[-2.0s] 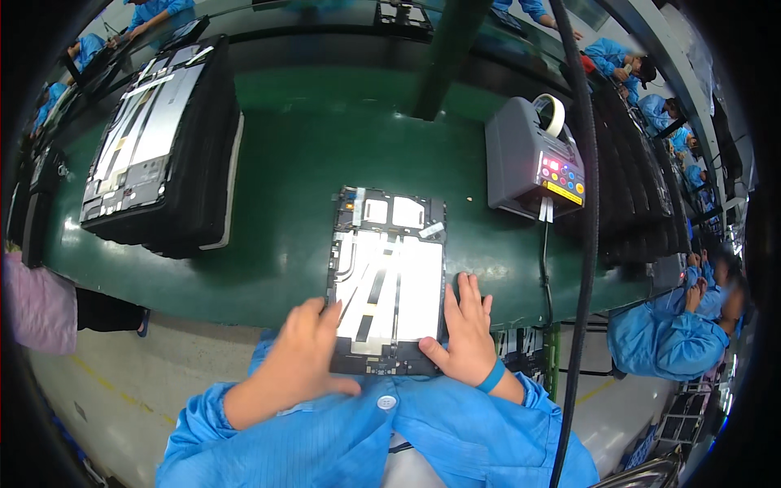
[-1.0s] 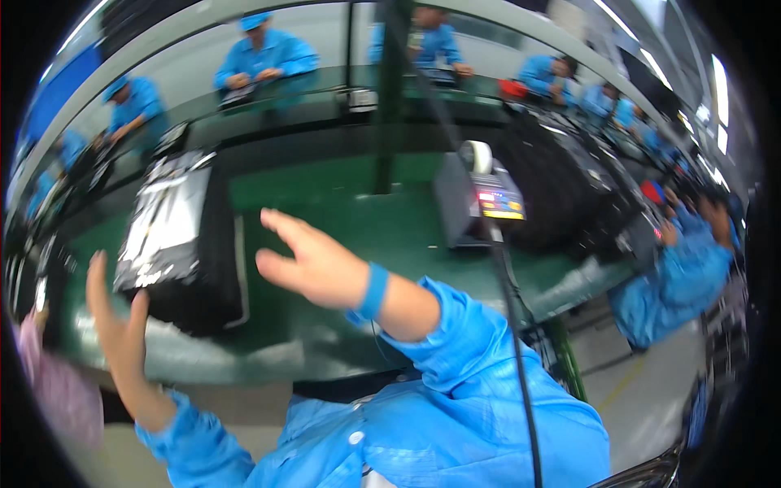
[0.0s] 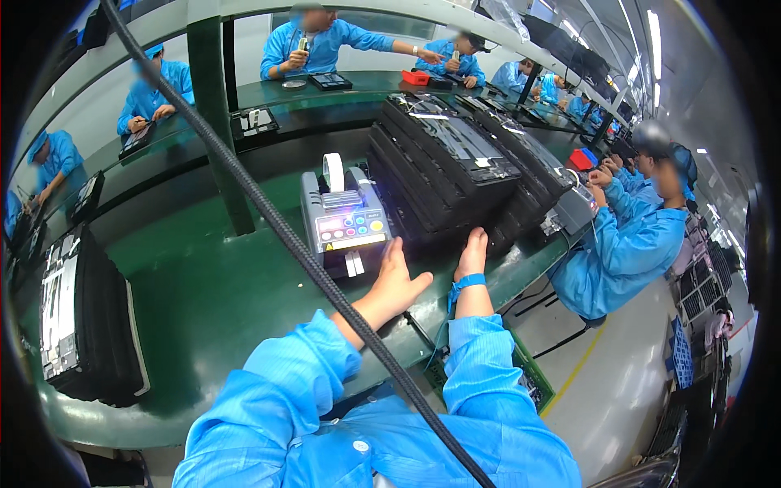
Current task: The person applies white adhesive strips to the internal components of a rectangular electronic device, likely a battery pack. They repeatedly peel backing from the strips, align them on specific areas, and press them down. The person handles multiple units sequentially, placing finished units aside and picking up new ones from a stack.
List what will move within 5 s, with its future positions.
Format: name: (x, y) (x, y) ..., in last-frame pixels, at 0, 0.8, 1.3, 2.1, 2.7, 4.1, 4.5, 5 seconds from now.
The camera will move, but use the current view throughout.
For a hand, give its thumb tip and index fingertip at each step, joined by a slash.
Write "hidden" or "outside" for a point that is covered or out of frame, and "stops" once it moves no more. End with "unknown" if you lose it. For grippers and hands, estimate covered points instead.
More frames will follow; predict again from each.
black and silver tablet assembly: (451, 138) (446, 138) (465, 137) (246, 245) (246, 349) (231, 360) stops
stack of tablet assemblies: (439, 178) (438, 179) (449, 177) (256, 284) (263, 366) (239, 375) stops
white adhesive strip: (350, 265) (350, 265) (350, 265) (350, 265) (350, 265) hidden hidden (168, 302)
white adhesive strip: (358, 262) (358, 262) (358, 262) (358, 262) (358, 262) (245, 354) (185, 360) (133, 291)
left hand: (427, 276)/(391, 240) (410, 194)/(387, 197) (431, 186)/(396, 183) (171, 361)/(193, 320) (221, 435)/(223, 395) (206, 401)/(185, 362) (213, 402)/(203, 396) (174, 338)/(165, 324)
right hand: (479, 225)/(474, 223) (516, 197)/(483, 194) (514, 192)/(486, 179) (381, 266)/(308, 245) (346, 369)/(305, 363) (270, 356)/(275, 358) (217, 390)/(216, 377) (178, 312)/(164, 294)

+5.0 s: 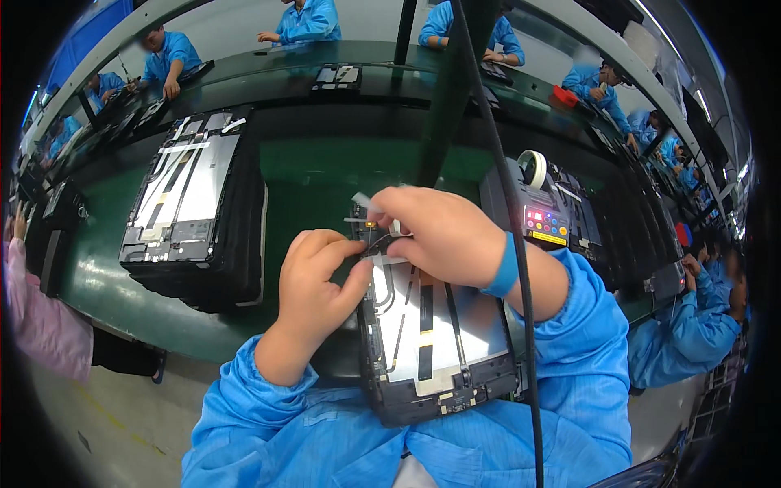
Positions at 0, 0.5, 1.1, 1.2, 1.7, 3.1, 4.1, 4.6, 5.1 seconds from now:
white adhesive strip: (372, 227) (351, 231) (371, 218) (369, 223) (379, 241) hidden hidden hidden hidden
white adhesive strip: (365, 203) (353, 208) (370, 193) (368, 197) (373, 201) (388, 227) (505, 245) (468, 185) (451, 211)
left hand: (364, 265)/(359, 248) (370, 272)/(365, 254) (377, 277)/(368, 246) (377, 277)/(371, 248) (375, 277)/(374, 251) (370, 277)/(370, 247) (469, 283)/(479, 244) (440, 263)/(455, 234) (436, 260)/(445, 229)
right hand: (393, 242)/(385, 218) (380, 234)/(369, 218) (390, 235)/(387, 217) (394, 235)/(389, 220) (386, 237)/(386, 220) (416, 272)/(383, 229) (514, 273)/(515, 270) (481, 217)/(480, 205) (455, 221)/(455, 195)

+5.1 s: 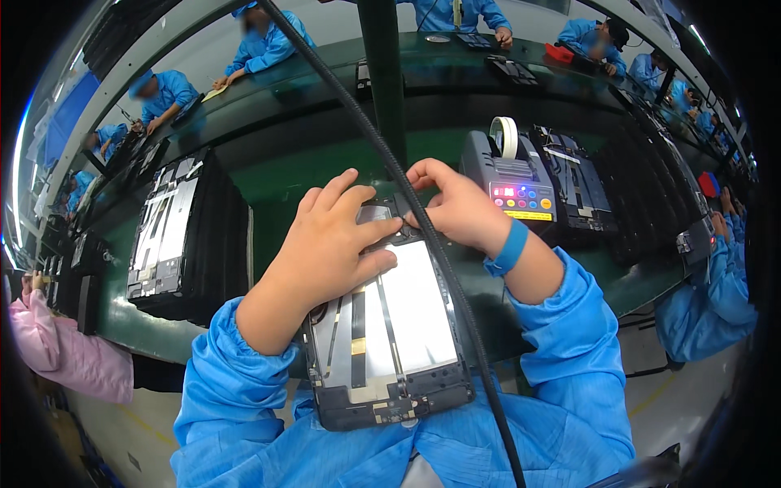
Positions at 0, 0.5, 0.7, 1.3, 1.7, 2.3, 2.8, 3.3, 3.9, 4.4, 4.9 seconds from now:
black and silver tablet assembly: (378, 307) (378, 307) (378, 307) (374, 313) (232, 281) (155, 223) stops
white adhesive strip: (416, 201) (405, 231) (410, 229) (184, 157) stops
white adhesive strip: hidden hidden hidden (510, 238) (510, 238) (510, 238) (510, 238) (479, 249) (403, 232) (336, 218) (300, 239)
white adhesive strip: hidden hidden hidden (519, 238) (519, 238) (519, 238) (519, 238) (489, 248) (417, 228) (348, 210) (303, 227)
left hand: (386, 260)/(391, 227) (388, 235)/(387, 222) (394, 235)/(388, 223) (351, 436)/(300, 323) (256, 409)/(179, 289) (142, 293)/(110, 250) (311, 384)/(305, 362) (331, 384)/(329, 368) (360, 353)/(358, 342) (322, 278)/(315, 261) (332, 290)/(326, 270)
right hand: (409, 214)/(410, 185) (414, 225)/(421, 222) (412, 224)/(425, 222) (459, 378)/(463, 293) (301, 336)/(317, 222) (191, 242)/(217, 184) (570, 241)/(564, 241) (479, 264)/(467, 272) (383, 347)/(378, 322) (361, 269)/(351, 234) (332, 251)/(316, 233)

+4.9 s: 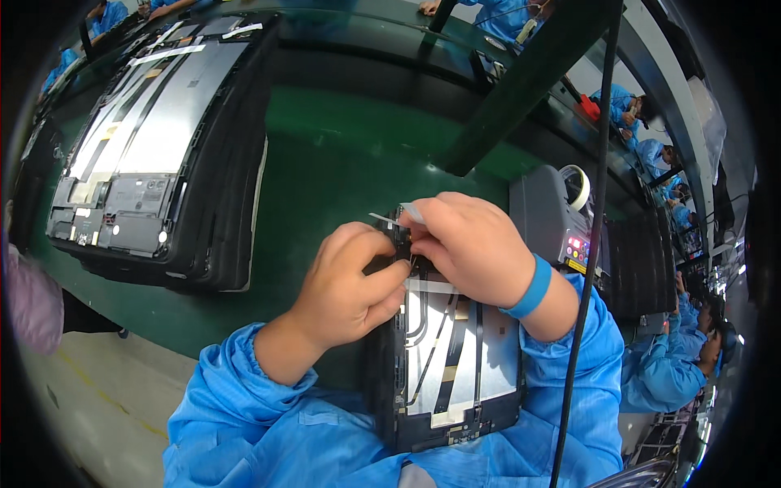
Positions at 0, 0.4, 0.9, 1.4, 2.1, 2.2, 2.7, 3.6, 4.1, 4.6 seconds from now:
white adhesive strip: (384, 220) (404, 221) (409, 209) (423, 228) (418, 247) (420, 248) (413, 254) hidden hidden (431, 244)
white adhesive strip: (412, 212) (422, 194) (427, 183) (427, 197) (431, 205) (429, 211) (417, 209) (435, 261) (449, 255) hidden
left hand: (400, 293)/(403, 268) (398, 294)/(399, 273) (400, 283)/(412, 257) (396, 281)/(408, 257) (401, 284)/(405, 257) (401, 285)/(406, 258) (401, 286)/(406, 257) (397, 278)/(409, 250) (387, 275)/(404, 253) (399, 281)/(395, 251)
right hand: (417, 247)/(411, 220) (426, 246)/(428, 222) (431, 239)/(431, 220) (419, 253)/(424, 230) (419, 227)/(422, 234) (419, 229)/(426, 233) (421, 235)/(429, 231) (445, 301)/(426, 244) (438, 295)/(422, 241) (526, 328)/(523, 302)

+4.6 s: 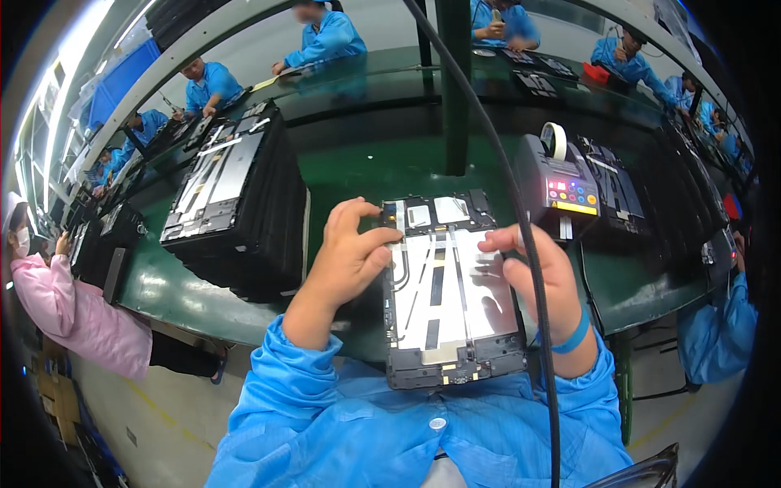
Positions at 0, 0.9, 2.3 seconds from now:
stack of tablet assemblies: (449, 290) (450, 286) (431, 303)
left hand: (392, 250)/(392, 234) (407, 286)/(401, 239) (449, 268)/(457, 235)
right hand: (504, 265)/(489, 241) (517, 276)/(494, 264) (509, 275)/(511, 277)

